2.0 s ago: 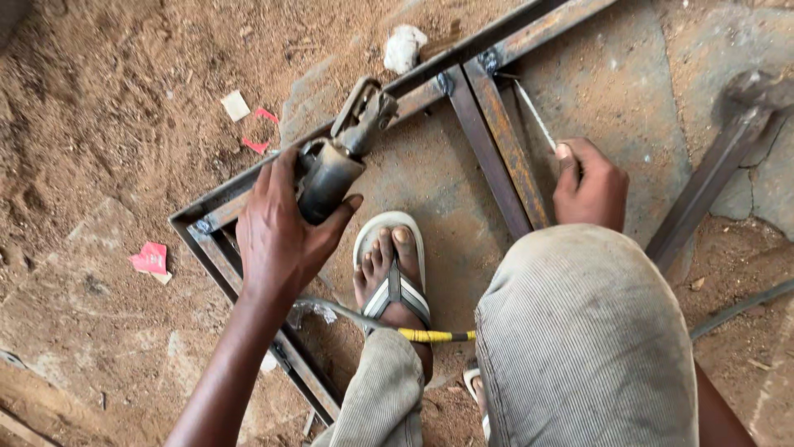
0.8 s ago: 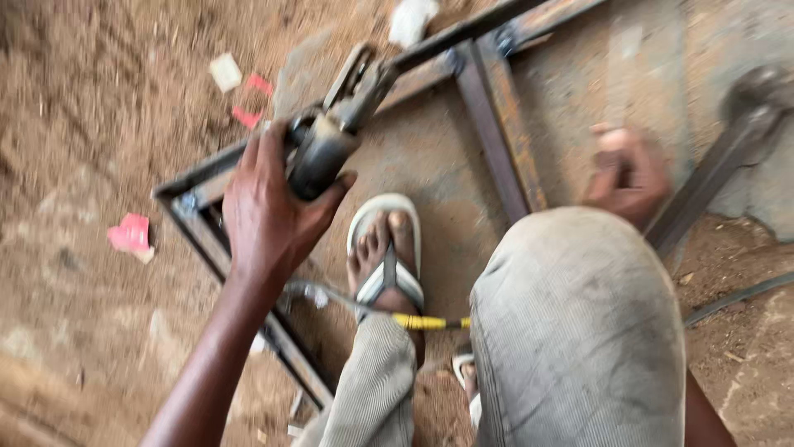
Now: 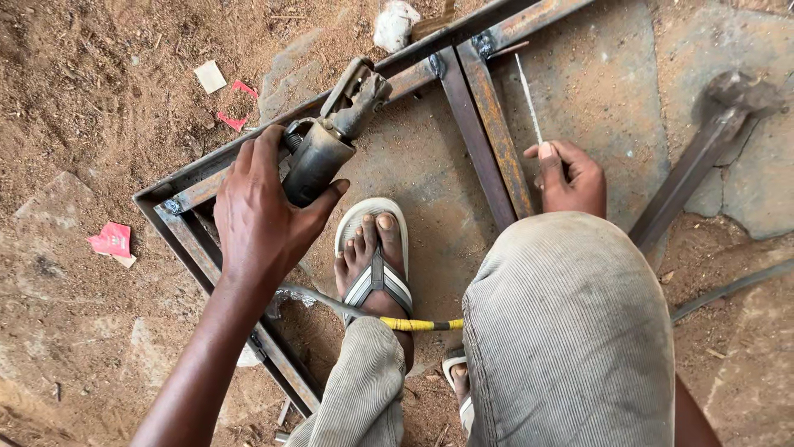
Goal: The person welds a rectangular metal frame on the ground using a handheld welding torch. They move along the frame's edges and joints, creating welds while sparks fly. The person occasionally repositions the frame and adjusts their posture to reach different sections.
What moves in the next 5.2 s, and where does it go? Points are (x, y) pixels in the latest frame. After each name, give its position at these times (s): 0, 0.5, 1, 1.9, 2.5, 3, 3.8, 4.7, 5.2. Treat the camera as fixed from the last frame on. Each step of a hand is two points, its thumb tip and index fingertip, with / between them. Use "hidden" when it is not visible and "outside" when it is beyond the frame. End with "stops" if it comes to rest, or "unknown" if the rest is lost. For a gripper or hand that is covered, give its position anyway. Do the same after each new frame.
black-handled welding electrode holder: (328, 145) (326, 148) (324, 147) (309, 146) (311, 137) (311, 140) (412, 60) (428, 58) (429, 61)
long grey welding rod: (541, 143) (534, 133) (606, 79) (549, 25) (556, 66) outside (543, 3) (542, 13) (545, 15)
short welding rod stub: (510, 50) (510, 50) (510, 50) (510, 50) (496, 40) (480, 3) (483, 25) (486, 31) (494, 45)
left hand: (341, 191)/(274, 129) (338, 194)/(272, 133) (336, 194)/(269, 134) (331, 189)/(259, 134) (328, 183)/(258, 129) (332, 186)/(261, 131) (421, 120)/(358, 59) (433, 114)/(372, 53) (436, 114)/(373, 42)
right hand: (530, 112)/(515, 125) (526, 97)/(507, 118) (563, 84)/(563, 82) (502, 6)/outside (497, 5)/(494, 8) outside outside outside outside

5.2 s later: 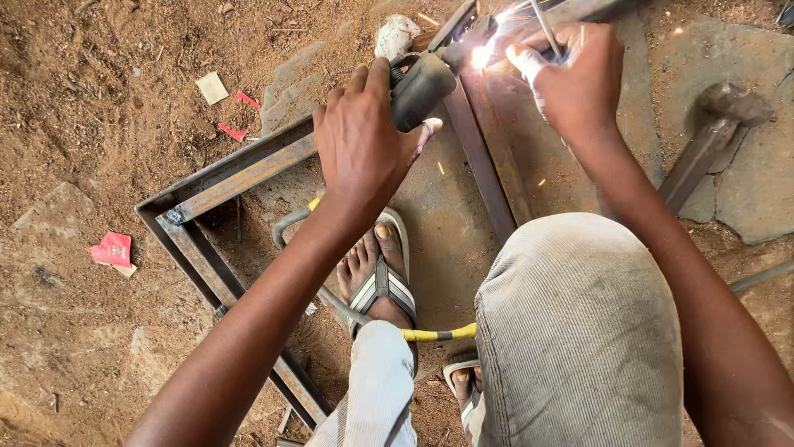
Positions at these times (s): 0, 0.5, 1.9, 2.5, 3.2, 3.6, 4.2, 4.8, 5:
black-handled welding electrode holder: (433, 75) (413, 56) (430, 76) (426, 78) (426, 69) (416, 73) (389, 80) (431, 79) (432, 82)
long grey welding rod: (550, 35) hidden (762, 299) (753, 298) (728, 199) (552, 145) (513, 142) (518, 144) (522, 144)
left hand: (439, 125)/(377, 55) (424, 109)/(357, 35) (429, 125)/(388, 74) (419, 127)/(383, 79) (417, 118)/(384, 66) (411, 122)/(367, 63) (386, 130)/(339, 74) (438, 125)/(387, 81) (429, 121)/(388, 81)
right hand: outside (648, 6)/(660, 18) (725, 311)/(719, 306) (740, 298)/(727, 277) (687, 227)/(672, 199) (525, 116)/(518, 86) (491, 111)/(473, 107) (493, 111)/(473, 109) (498, 110)/(476, 110)

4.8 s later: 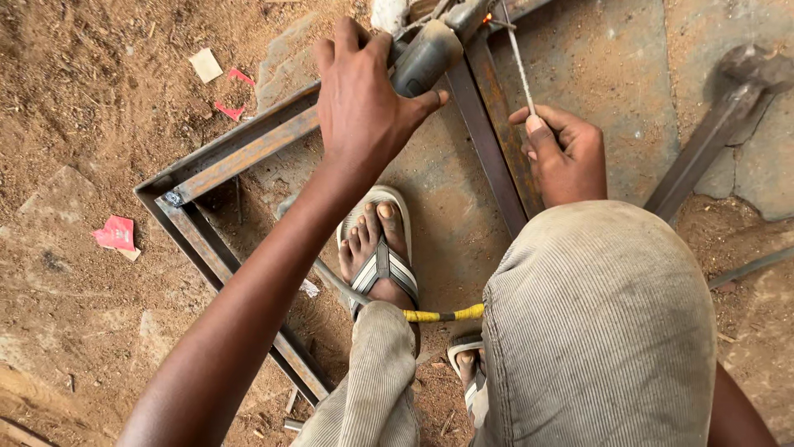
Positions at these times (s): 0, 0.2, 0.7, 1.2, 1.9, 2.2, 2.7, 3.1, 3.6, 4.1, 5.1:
black-handled welding electrode holder: (435, 45) (436, 48) (435, 50) (328, 26) (266, 92) (258, 109) (189, 176) (211, 161) (177, 179) (212, 188) (200, 210)
long grey welding rod: (531, 107) (535, 107) (539, 120) (542, 130) (599, 74) (572, 26) (722, 238) (738, 150) (625, 118) (607, 98) (702, 243)
metal-handled hammer: (712, 133) (712, 133) (712, 133) (712, 133) (712, 133) (712, 133) (712, 133) (736, 169) (590, 94) (561, 75) (657, 235)
left hand: (444, 95)/(389, 49) (434, 91)/(390, 48) (443, 96)/(402, 45) (363, 56)/outside (296, 137)/(220, 101) (291, 150)/(212, 119) (236, 205)/(201, 217) (255, 194)/(181, 181) (231, 211)/(145, 194) (256, 231)/(174, 206) (241, 245)/(165, 225)
right hand: (503, 70)/(480, 70) (508, 68)/(483, 71) (498, 62)/(501, 83) (515, 112)/(509, 98) (574, 57)/(561, 65) (526, 9)/(529, 15) (679, 196)/(683, 222) (703, 140)/(723, 163) (583, 100)/(617, 90) (551, 76)/(574, 44) (651, 232)/(664, 201)

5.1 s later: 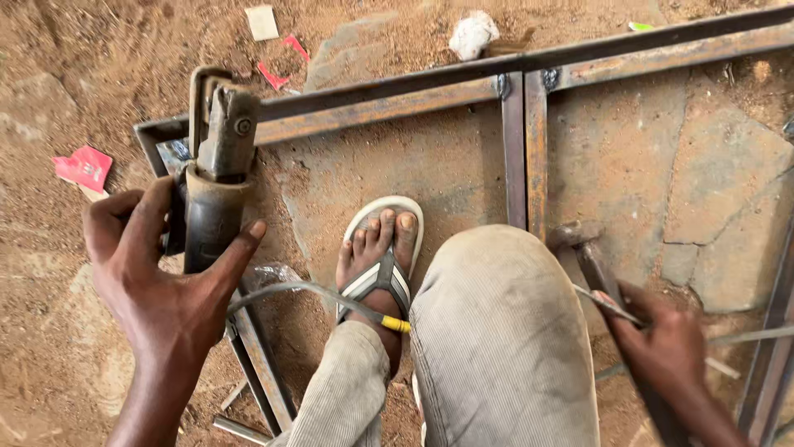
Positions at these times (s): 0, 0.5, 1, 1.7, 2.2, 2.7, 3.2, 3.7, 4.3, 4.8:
black-handled welding electrode holder: (217, 186) (237, 174) (275, 95) (319, 158) (373, 214) (432, 231) (435, 155) (747, 127) (749, 143) (756, 135)
long grey welding rod: (645, 327) (622, 316) hidden hidden (581, 240) (645, 211) outside outside outside outside
metal-handled hammer: (618, 313) (617, 293) (635, 235) stops
left hand: (251, 233)/(175, 192) (258, 212)/(222, 168) (273, 159)/(258, 89) (330, 228)/(325, 172) (364, 312)/(395, 223) (425, 320)/(435, 216) (444, 197)/(387, 83) (741, 174)/(711, 95) (731, 179)/(736, 96) (741, 178)/(733, 96)
right hand: (608, 307)/(622, 283) (593, 278)/(619, 268) (609, 357)/(600, 343) (685, 315)/(694, 282) (627, 288)/(623, 253) (678, 241)/(674, 210) (642, 250)/(699, 244) (628, 232)/(661, 193) (597, 239)/(633, 213) (617, 229)/(661, 207)

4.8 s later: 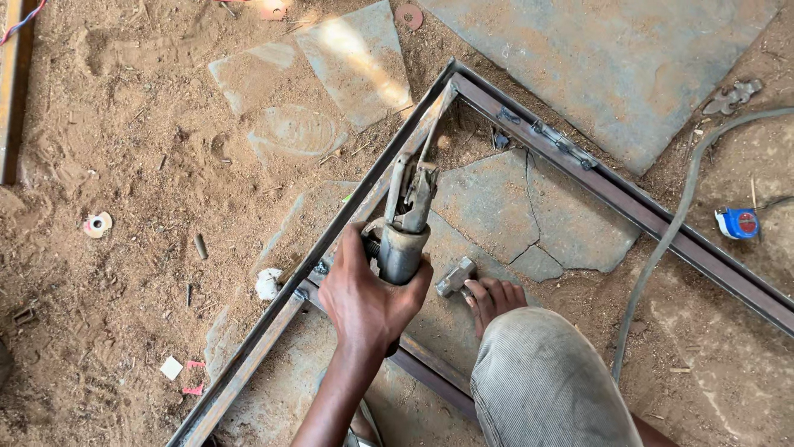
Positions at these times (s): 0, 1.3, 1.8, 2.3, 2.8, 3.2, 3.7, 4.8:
black-handled welding electrode holder: (403, 238) (292, 320) (316, 282) (394, 246) (409, 256) (419, 263) stops
long grey welding rod: (434, 127) (488, 226) (395, 144) (435, 137) (444, 142) (446, 149) (444, 144) (441, 145)
left hand: (421, 262)/(370, 237) (336, 383)/(321, 342) (359, 313)/(299, 290) (416, 276)/(357, 255) (419, 281)/(369, 254) (424, 289)/(370, 248) stops
right hand: (459, 294)/(459, 267) (446, 229)/(393, 236) (424, 323)/(412, 301) (421, 326)/(421, 292) (421, 324)/(421, 292) (425, 319)/(427, 296) stops

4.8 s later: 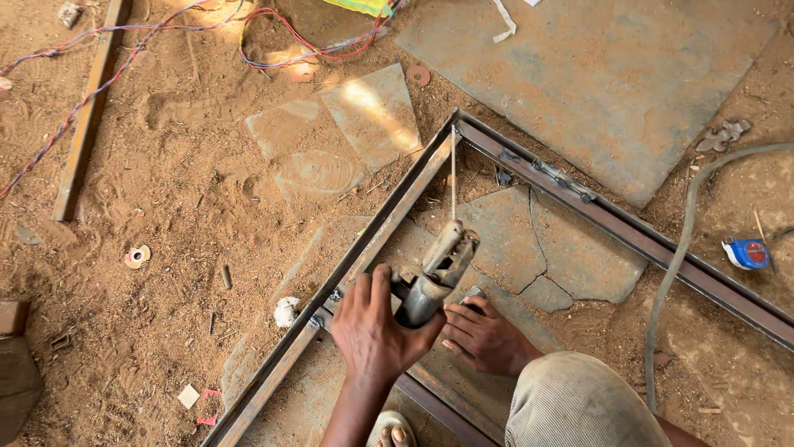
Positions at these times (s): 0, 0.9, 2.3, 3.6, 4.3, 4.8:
black-handled welding electrode holder: (432, 286) (435, 283) (440, 279) (440, 279) (441, 278) (447, 278)
left hand: (436, 310)/(388, 270) (443, 309)/(394, 274) (448, 305)/(397, 267) (445, 304)/(397, 264) (448, 304)/(400, 265) (453, 306)/(403, 265)

